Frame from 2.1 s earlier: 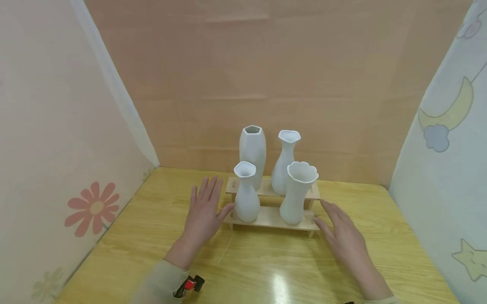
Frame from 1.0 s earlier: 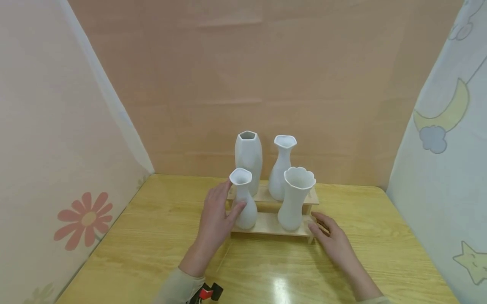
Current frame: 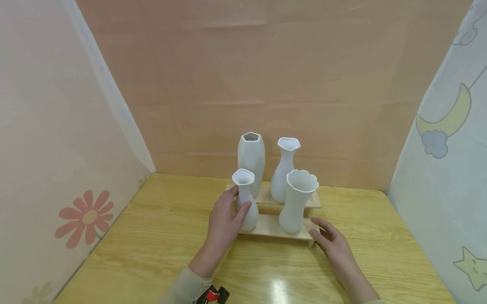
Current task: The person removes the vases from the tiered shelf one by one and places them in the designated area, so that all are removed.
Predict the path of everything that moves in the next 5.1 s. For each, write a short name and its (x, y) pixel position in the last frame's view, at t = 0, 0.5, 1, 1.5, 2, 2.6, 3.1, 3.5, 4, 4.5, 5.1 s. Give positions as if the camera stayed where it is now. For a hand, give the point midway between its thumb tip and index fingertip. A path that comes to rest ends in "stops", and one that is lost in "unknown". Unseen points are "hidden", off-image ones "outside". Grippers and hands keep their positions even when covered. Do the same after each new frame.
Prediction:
small white narrow-necked vase: (246, 202) (245, 202) (233, 200) (212, 193) (201, 186) (202, 184) (205, 183) stops
left hand: (249, 197) (248, 197) (235, 196) (213, 188) (201, 183) (202, 178) (206, 177) (207, 179) (208, 179) (208, 179) (200, 179)

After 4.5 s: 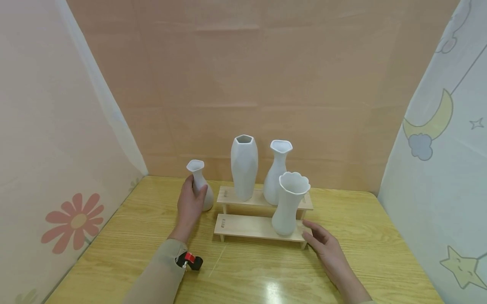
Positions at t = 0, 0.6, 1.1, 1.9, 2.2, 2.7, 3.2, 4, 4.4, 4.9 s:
left hand: (201, 181) (193, 181) (189, 179) (235, 187) (252, 192) (276, 198) (287, 202) (294, 201) stops

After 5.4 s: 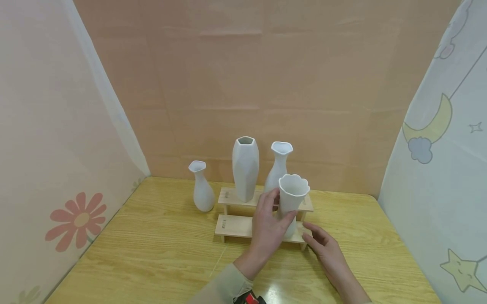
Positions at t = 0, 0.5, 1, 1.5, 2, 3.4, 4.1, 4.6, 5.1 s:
white scallop-rimmed vase: (289, 206) (279, 208) (254, 209) (217, 209) (190, 204) (176, 186) stops
left hand: (295, 203) (284, 205) (258, 209) (220, 209) (190, 202) (174, 182) stops

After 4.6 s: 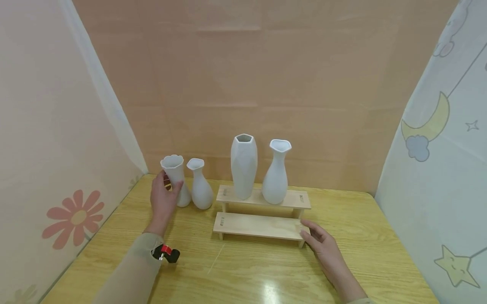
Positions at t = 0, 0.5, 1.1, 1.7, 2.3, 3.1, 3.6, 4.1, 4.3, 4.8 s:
left hand: (174, 176) (172, 179) (169, 180) (180, 177) (207, 174) (236, 167) (242, 164) (244, 162) stops

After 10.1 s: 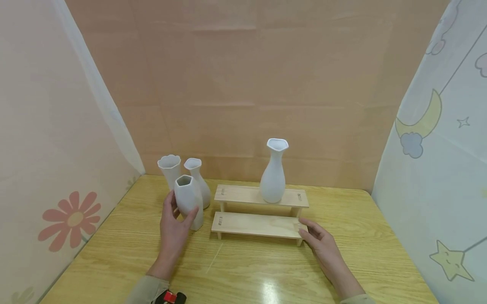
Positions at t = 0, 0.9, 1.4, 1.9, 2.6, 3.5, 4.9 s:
left hand: (187, 200) (181, 186) (195, 177) (218, 171) (251, 166) (276, 167) (279, 169)

